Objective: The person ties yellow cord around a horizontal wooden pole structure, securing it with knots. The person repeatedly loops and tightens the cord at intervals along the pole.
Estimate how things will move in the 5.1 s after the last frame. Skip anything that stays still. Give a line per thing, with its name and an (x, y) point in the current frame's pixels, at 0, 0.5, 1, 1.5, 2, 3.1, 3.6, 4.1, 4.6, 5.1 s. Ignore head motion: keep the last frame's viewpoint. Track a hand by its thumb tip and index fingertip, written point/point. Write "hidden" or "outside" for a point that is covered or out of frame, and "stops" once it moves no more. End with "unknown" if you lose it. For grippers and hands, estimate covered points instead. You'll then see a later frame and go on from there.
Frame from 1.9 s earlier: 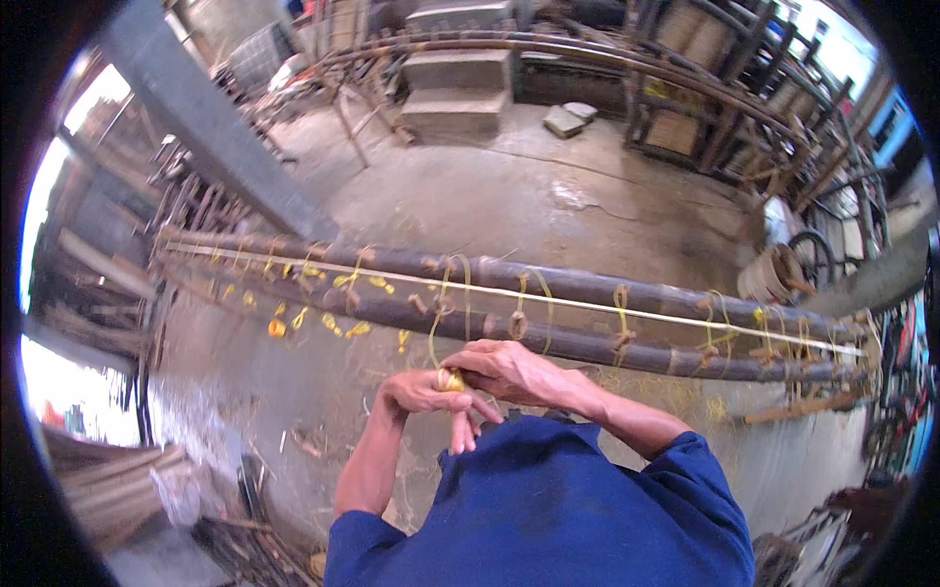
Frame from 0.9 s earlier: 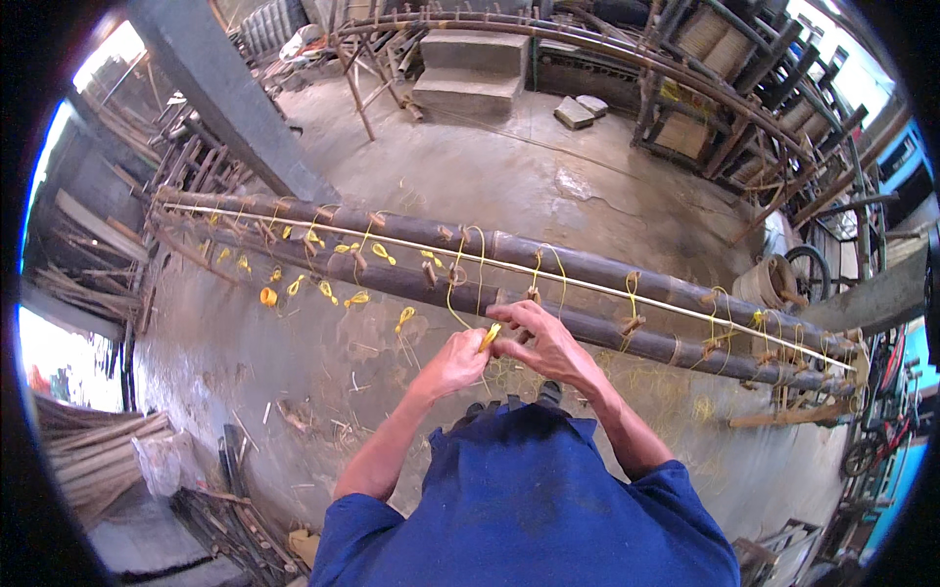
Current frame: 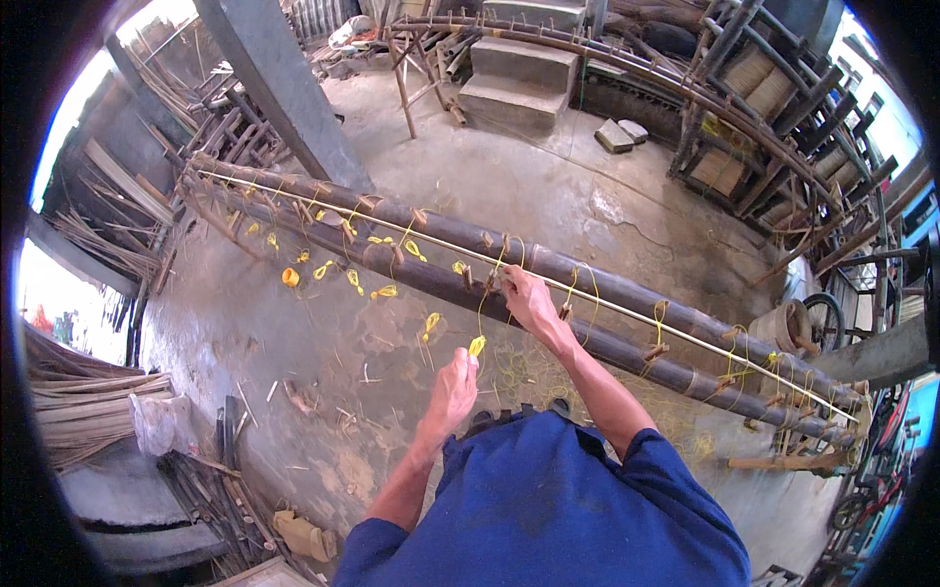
yellow cord bundle: (476, 348) (483, 351) (458, 313) (474, 300) (508, 377) (480, 316) (479, 336) (478, 364) (476, 342) (476, 342)
yellow cord bundle: (523, 252) (523, 252) (523, 252) (523, 252) (523, 252) (523, 252) (523, 252) (523, 252) (554, 314) (642, 332)
left hand: (474, 357)/(469, 363) (477, 358)/(473, 370) (455, 314)/(469, 318) (473, 313)/(469, 319) (504, 381)/(497, 383) (470, 324)/(477, 339) (476, 345)/(481, 364) (475, 370)/(471, 379) (505, 381)/(500, 365) (620, 309)/(647, 325)
right hand: (508, 282)/(509, 277) (506, 274)/(509, 269) (490, 307)/(492, 304) (493, 333)/(498, 349) (491, 352)/(496, 357) (496, 354)/(491, 362) (497, 348)/(496, 363) (520, 303)/(512, 297) (576, 363)/(565, 374) (596, 374)/(589, 386)

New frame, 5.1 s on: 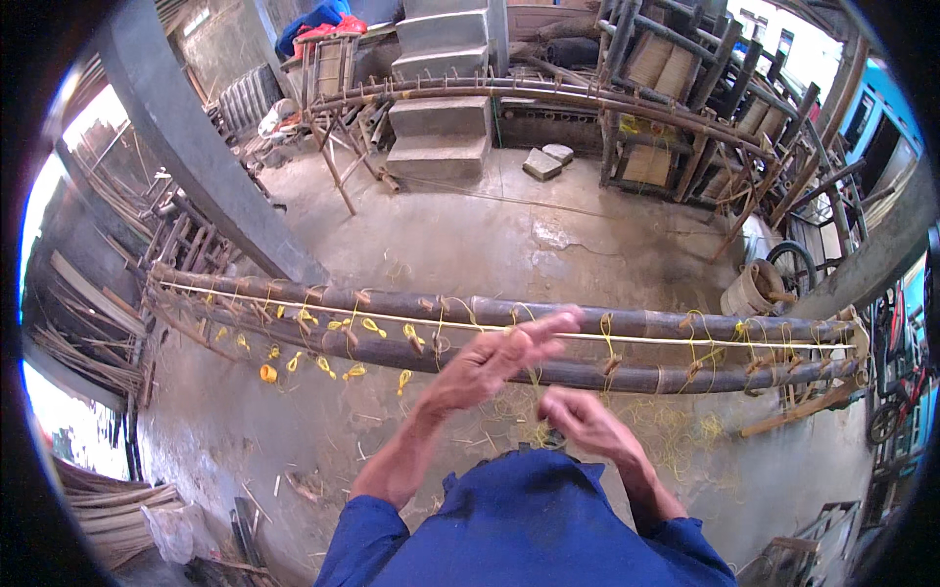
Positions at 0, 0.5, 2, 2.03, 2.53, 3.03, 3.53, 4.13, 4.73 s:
yellow cord bundle: (532, 367) (526, 383) (453, 317) (466, 330) (475, 349) (431, 322) (440, 338) (468, 349) (486, 366)
left hand: (535, 344)/(572, 349) (507, 392)/(539, 378) (490, 356)/(511, 343) (495, 370)/(515, 359) (482, 370)/(506, 342) (435, 314)/(455, 284) (433, 326)/(452, 296) (489, 376)/(495, 369) (503, 395)/(503, 427)
right hand: (545, 405)/(544, 417) (548, 337)/(544, 366) (510, 380)/(509, 403) (514, 369)/(512, 393) (505, 362)/(503, 383) (502, 383)/(503, 403) (507, 378)/(508, 395) (501, 369)/(496, 358) (496, 384)/(477, 367)

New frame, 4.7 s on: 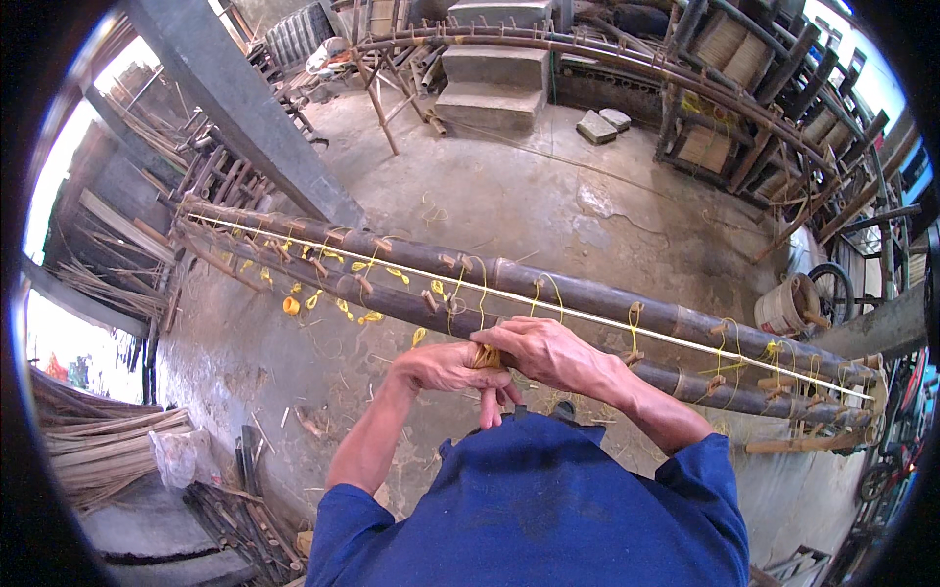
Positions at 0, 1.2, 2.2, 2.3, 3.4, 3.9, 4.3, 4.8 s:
yellow cord bundle: (486, 357) (521, 343) (491, 366) (491, 365) (485, 326) (458, 311) (498, 362) (464, 331)
left hand: (509, 375)/(503, 408) (518, 355)/(513, 355) (472, 378)/(468, 382) (473, 378)/(469, 383) (465, 337)/(467, 345) (459, 344)/(470, 348) (469, 372)/(472, 382) (451, 357)/(458, 371)
right hand: (504, 362)/(487, 340) (515, 349)/(519, 323) (472, 301)/(474, 298) (468, 304)/(468, 299) (489, 282)/(482, 294) (473, 356)/(476, 360) (488, 356)/(486, 365) (482, 371)/(489, 384)

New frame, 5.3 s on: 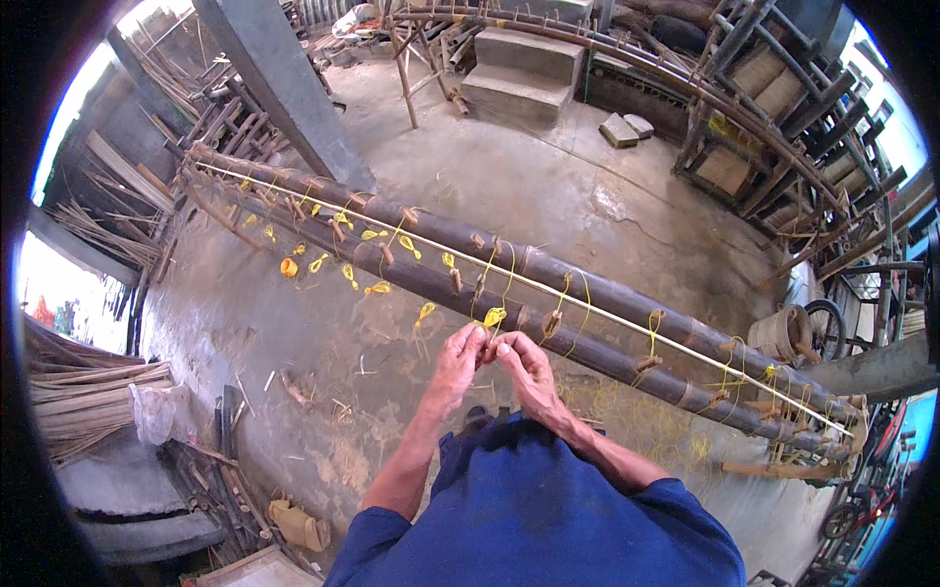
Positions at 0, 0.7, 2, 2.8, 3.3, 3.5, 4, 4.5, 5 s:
yellow cord bundle: (493, 318) (508, 360) (526, 263) stops
yellow cord bundle: (587, 304) (587, 304) (553, 359) (620, 476) (571, 473) (546, 386) (580, 400) (580, 393) (562, 414)
left hand: (479, 329)/(484, 348) (490, 372)/(490, 364) (502, 439)/(507, 428) (638, 516)/(655, 498) (570, 485)/(597, 469) (562, 397)/(593, 386) (611, 417)/(640, 407) (604, 395)/(611, 354) (601, 416)/(626, 392)
right hand: (499, 349)/(492, 349) (500, 360)/(499, 349) (551, 383)/(543, 393) (651, 507)/(633, 519) (631, 438)/(612, 449) (587, 436)/(573, 453) (635, 384)/(619, 401) (634, 411)/(620, 430) (626, 399)/(609, 416)

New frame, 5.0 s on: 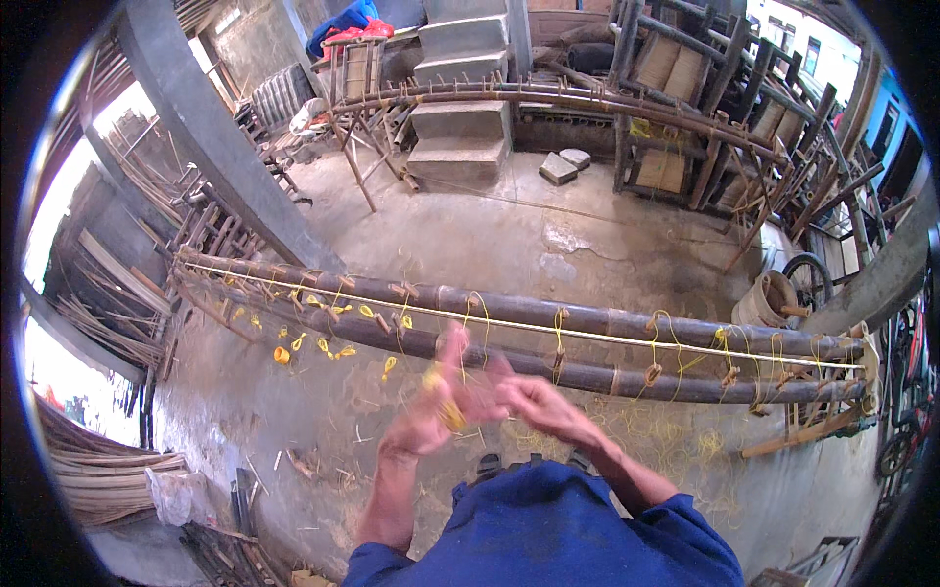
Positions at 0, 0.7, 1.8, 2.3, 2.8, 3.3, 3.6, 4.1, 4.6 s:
yellow cord bundle: (445, 401) (430, 381) (462, 388) (466, 391) (469, 393) (472, 395) (472, 388) (483, 411) (510, 396)
left hand: (466, 392)/(499, 374) (457, 372)/(481, 342) (494, 403)/(497, 409) (498, 406)/(510, 409) (497, 407)/(505, 415) (497, 410)/(503, 421) (499, 401)/(505, 420) (506, 428)/(514, 450) (504, 382)/(506, 364)
right hand: (508, 382)/(503, 403) (500, 395)/(500, 415) (499, 395)/(493, 385) (509, 407)/(483, 392) (513, 406)/(495, 395) (509, 413)/(500, 405) (512, 401)/(496, 385) (496, 408)/(467, 392) (527, 388)/(528, 383)

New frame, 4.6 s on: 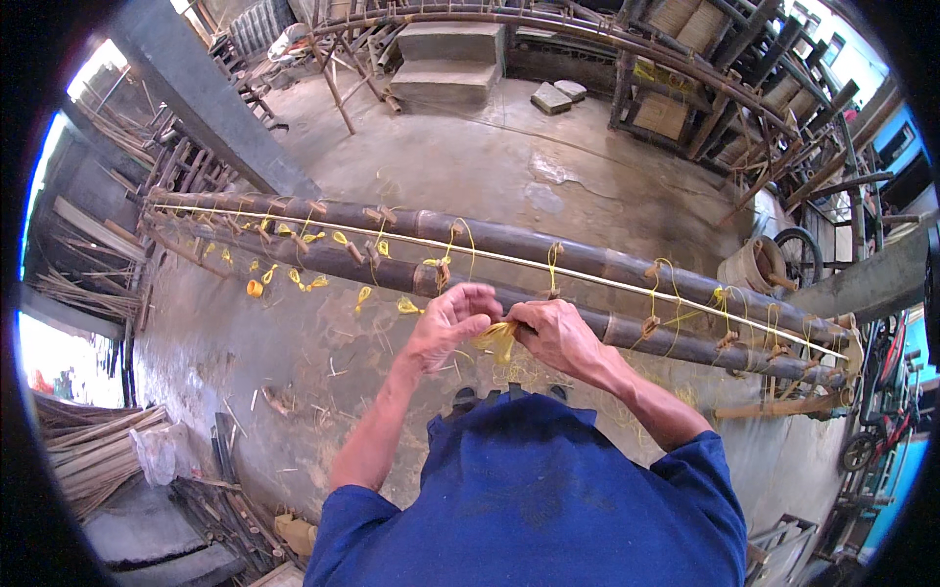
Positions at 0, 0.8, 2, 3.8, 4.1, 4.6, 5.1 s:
yellow cord bundle: (498, 339) (496, 334) (495, 339) (505, 351) (482, 354) (501, 362) (455, 290)
left hand: (492, 324)/(495, 302) (494, 337)/(488, 336) (482, 354)/(478, 358) (488, 350)/(481, 360) (479, 349)/(478, 358) (472, 342)/(473, 354) (447, 305)/(454, 321)
right hand: (517, 331)/(519, 325) (508, 342)/(502, 298) (439, 255)/(444, 251) (485, 307)/(488, 324) (479, 326)/(482, 333) (482, 331)/(479, 339) (477, 330)/(472, 341)

